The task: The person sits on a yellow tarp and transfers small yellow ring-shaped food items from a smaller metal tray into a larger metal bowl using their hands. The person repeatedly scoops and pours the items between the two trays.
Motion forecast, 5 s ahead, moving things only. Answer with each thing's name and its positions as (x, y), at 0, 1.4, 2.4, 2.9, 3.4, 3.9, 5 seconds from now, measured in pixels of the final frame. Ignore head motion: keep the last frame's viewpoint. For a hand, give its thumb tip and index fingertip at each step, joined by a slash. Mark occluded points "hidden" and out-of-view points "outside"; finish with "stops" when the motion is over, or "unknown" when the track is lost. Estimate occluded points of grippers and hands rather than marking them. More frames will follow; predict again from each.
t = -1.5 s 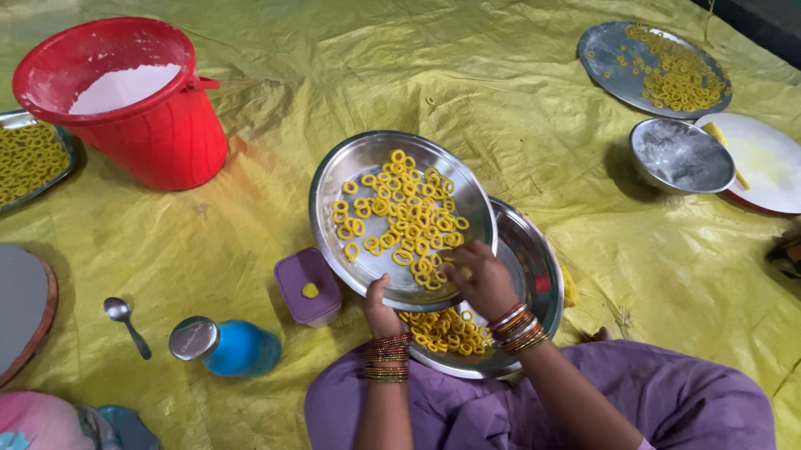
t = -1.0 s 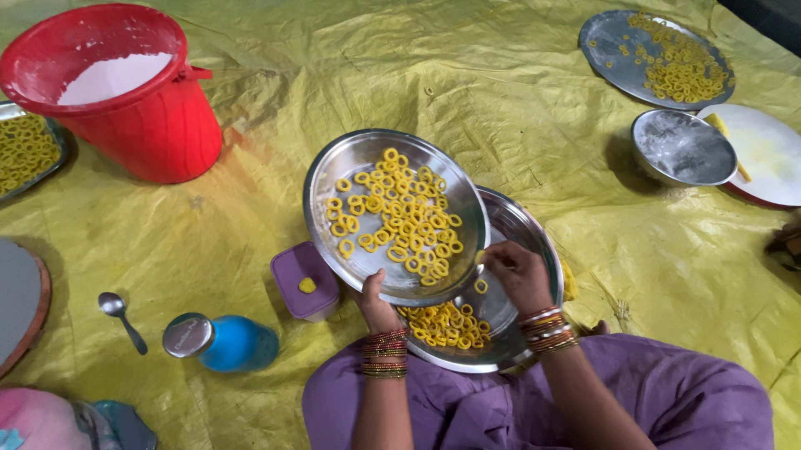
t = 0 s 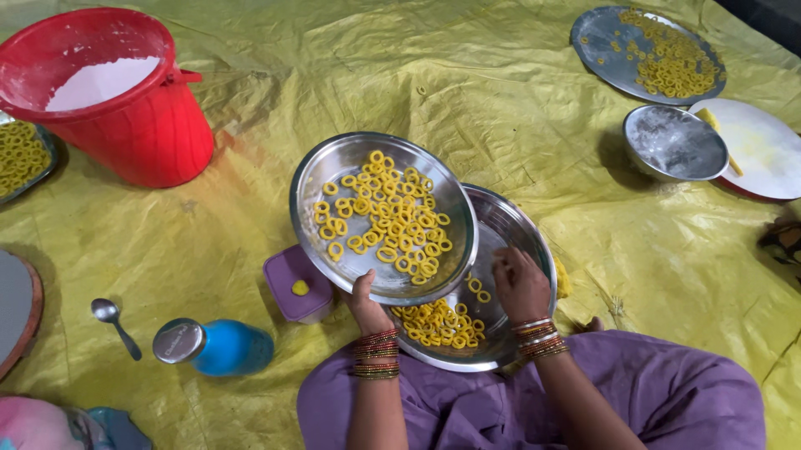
smaller round steel tray of yellow rings: (384, 219) (374, 222) (381, 219) (399, 219) (402, 219) (374, 218) (397, 217)
yellow dough ring: hidden (489, 306) (483, 306) (480, 306) (476, 306) stops
yellow dough ring: hidden hidden hidden hidden (426, 265) (492, 313) hidden
left hand: (368, 277)/(351, 262) (359, 277)/(352, 267) (363, 275)/(351, 258) (372, 273)/(373, 262) (376, 278)/(377, 269) (358, 273)/(358, 265) (370, 276)/(367, 263)
right hand: (496, 264)/(497, 255) (495, 299)/(491, 297) (494, 297)/(487, 286) (450, 270)/(448, 252) (423, 272)/(427, 262) (501, 305)/(497, 303) (445, 278)/(423, 265)

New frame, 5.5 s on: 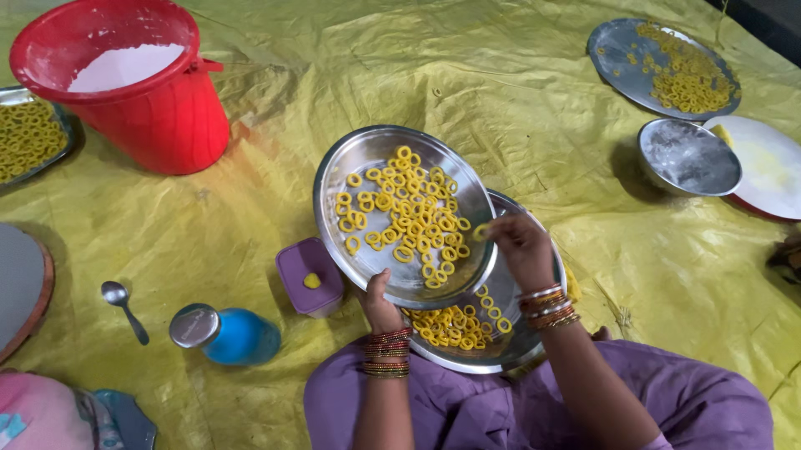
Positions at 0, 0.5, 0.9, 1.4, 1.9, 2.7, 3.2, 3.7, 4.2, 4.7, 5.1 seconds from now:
smaller round steel tray of yellow rings: (404, 216) (337, 202) (334, 208) (339, 207) (369, 202) (364, 205) (373, 205) (406, 205) (422, 208) (397, 209) (391, 209)
yellow dough ring: (482, 233) (460, 240) (444, 222) (446, 229) hidden hidden hidden hidden hidden hidden hidden
yellow dough ring: hidden hidden hidden hidden (408, 215) (499, 251) (509, 306) stops
yellow dough ring: hidden hidden hidden hidden hidden hidden hidden hidden (415, 250) (510, 242) (496, 289)
left hand: (383, 276)/(374, 262) (345, 274)/(346, 266) (340, 275)/(339, 263) (344, 273)/(345, 264) (361, 275)/(365, 264) (362, 272)/(365, 262) (366, 270)/(364, 260) (381, 272)/(386, 262) (390, 273)/(396, 267) (378, 269)/(374, 257) (372, 269)/(368, 256)
right hand: (492, 232)/(491, 226) (467, 234)/(462, 233) (448, 217)/(450, 214) (446, 219)/(444, 208) (418, 218)/(409, 208) (511, 251)/(510, 248) (517, 300)/(511, 297) (494, 250)/(496, 238) (418, 255)/(411, 242) (516, 244)/(517, 239) (505, 283)/(502, 280)

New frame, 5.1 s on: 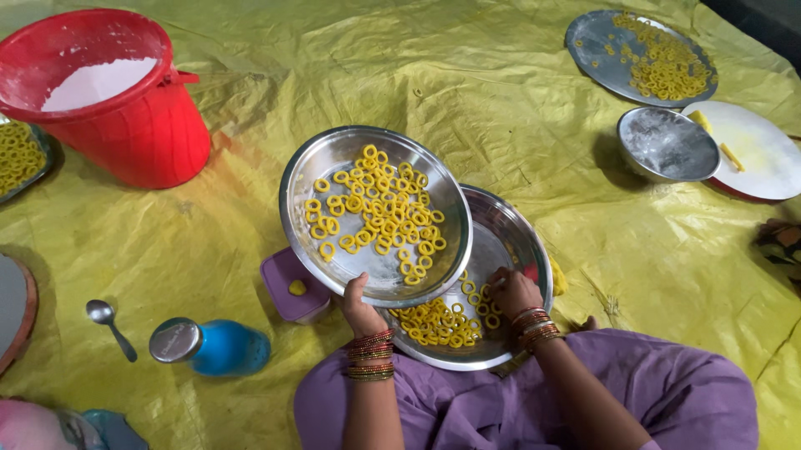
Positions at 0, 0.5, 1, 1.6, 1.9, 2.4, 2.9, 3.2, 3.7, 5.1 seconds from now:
smaller round steel tray of yellow rings: (377, 216) (381, 216) (415, 221) (370, 215) (369, 217) (379, 218) (413, 220) (416, 223) (367, 220) (402, 224)
yellow dough ring: hidden hidden (428, 233) (485, 268) (482, 286) (480, 289) hidden hidden hidden hidden
yellow dough ring: hidden hidden hidden hidden hidden hidden (432, 237) (454, 241) (478, 270) hidden
left hand: (359, 278)/(355, 264) (363, 276)/(352, 261) (383, 279)/(386, 273) (363, 278)/(334, 264) (359, 279)/(338, 265) (364, 277)/(334, 260) (382, 278)/(387, 274) (386, 277)/(387, 269) (356, 278)/(342, 267) (376, 280)/(365, 267)
right hand: (495, 285)/(493, 281) (503, 271)/(500, 267) (423, 238)/(425, 223) (493, 265)/(496, 258) (491, 281)/(488, 279) (495, 278)/(491, 274) (429, 244)/(427, 227) (440, 236)/(440, 228) (486, 267)/(483, 262) (435, 241)/(437, 234)

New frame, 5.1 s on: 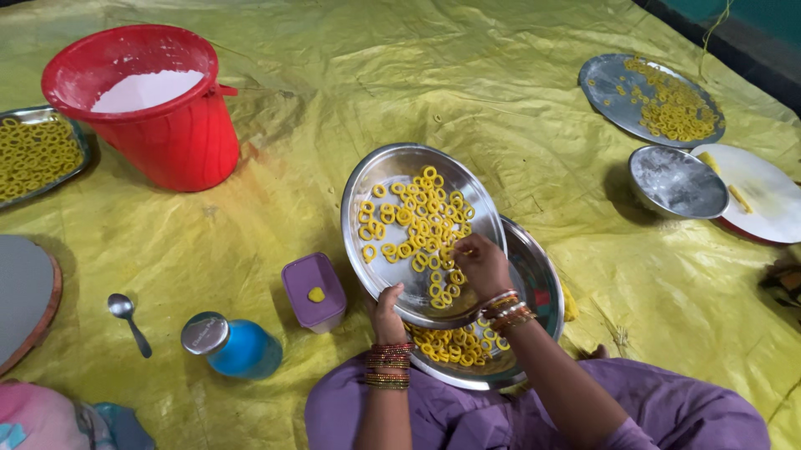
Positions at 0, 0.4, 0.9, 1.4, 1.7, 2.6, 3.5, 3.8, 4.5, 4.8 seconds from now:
smaller round steel tray of yellow rings: (423, 235) (393, 230) (387, 229) (408, 228) (414, 230) (375, 229) (406, 226) (408, 227) (371, 226) (364, 227)
yellow dough ring: (456, 254) (500, 261) (484, 283) hidden hidden hidden hidden hidden hidden hidden
yellow dough ring: hidden hidden hidden hidden (457, 252) (474, 272) hidden hidden hidden hidden
yellow dough ring: hidden hidden hidden hidden hidden hidden (448, 239) (450, 241) (472, 252) (467, 262)
left hand: (395, 287)/(385, 274) (380, 286)/(368, 276) (373, 286)/(365, 276) (387, 285)/(377, 270) (389, 285)/(381, 271) (373, 287)/(345, 270) (390, 286)/(360, 269) (392, 284)/(368, 268) (367, 286)/(355, 273) (361, 287)/(348, 275)
right hand: (455, 254)/(458, 247) (509, 257)/(508, 252) (491, 279)/(486, 272) (465, 247)/(469, 233) (449, 251)/(448, 241) (483, 266)/(479, 264) (446, 244)/(445, 235) (448, 247)/(447, 237) (478, 255)/(477, 250) (475, 266)/(468, 258)

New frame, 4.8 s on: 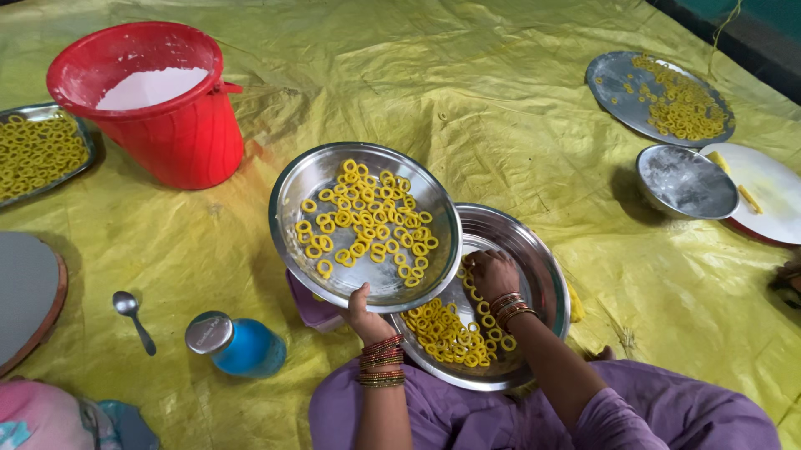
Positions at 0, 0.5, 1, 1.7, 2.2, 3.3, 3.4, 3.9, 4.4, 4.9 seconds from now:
smaller round steel tray of yellow rings: (365, 228) (372, 227) (387, 225) (393, 226) (362, 226) (376, 225) (377, 225) (368, 226) (354, 226) (372, 224)
yellow dough ring: hidden hidden hidden (439, 265) (469, 249) hidden hidden hidden hidden hidden
yellow dough ring: hidden hidden hidden hidden hidden (442, 243) (443, 244) (467, 217) (470, 234) hidden
left hand: (362, 288)/(349, 275) (365, 286)/(355, 272) (376, 282)/(375, 276) (378, 285)/(362, 271) (363, 289)/(346, 280) (370, 288)/(370, 281) (373, 285)/(375, 279) (366, 284)/(360, 278) (360, 286)/(340, 277) (366, 284)/(361, 274)
right hand: (476, 267)/(469, 259) (487, 268)/(477, 244) (443, 258)/(435, 246) (428, 274)/(431, 268) (478, 244)/(477, 247) (450, 241)/(448, 234) (444, 249)/(445, 241) (475, 215)/(473, 214) (469, 232)/(469, 229) (486, 209)/(486, 200)

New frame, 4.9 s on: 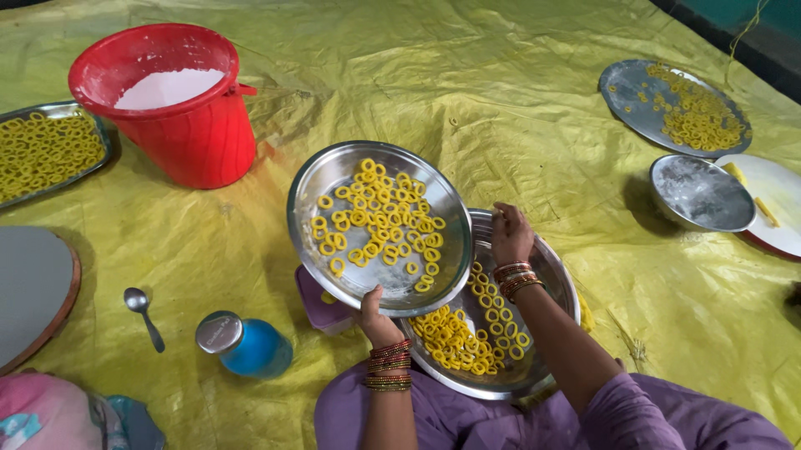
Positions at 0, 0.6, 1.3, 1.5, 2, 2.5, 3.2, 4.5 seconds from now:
smaller round steel tray of yellow rings: (380, 229) (395, 233) (396, 229) (399, 230) (432, 235) (419, 236) stops
yellow dough ring: hidden (475, 232) (523, 319) (524, 320) hidden hidden hidden hidden
yellow dough ring: hidden hidden hidden hidden (480, 268) (512, 260) (514, 308) (514, 308)
left hand: (373, 289)/(368, 279) (381, 291)/(364, 274) (380, 290)/(373, 276) (382, 289)/(380, 280) (397, 292)/(403, 285) (394, 289)/(387, 278) (395, 293)/(374, 275) (396, 292)/(378, 275)
right hand: (496, 216)/(496, 207) (489, 234)/(483, 228) (531, 316)/(525, 316) (534, 312)/(525, 302) (485, 284)/(484, 270) (519, 268)/(520, 263) (529, 281)/(527, 266) (526, 260)/(520, 260)

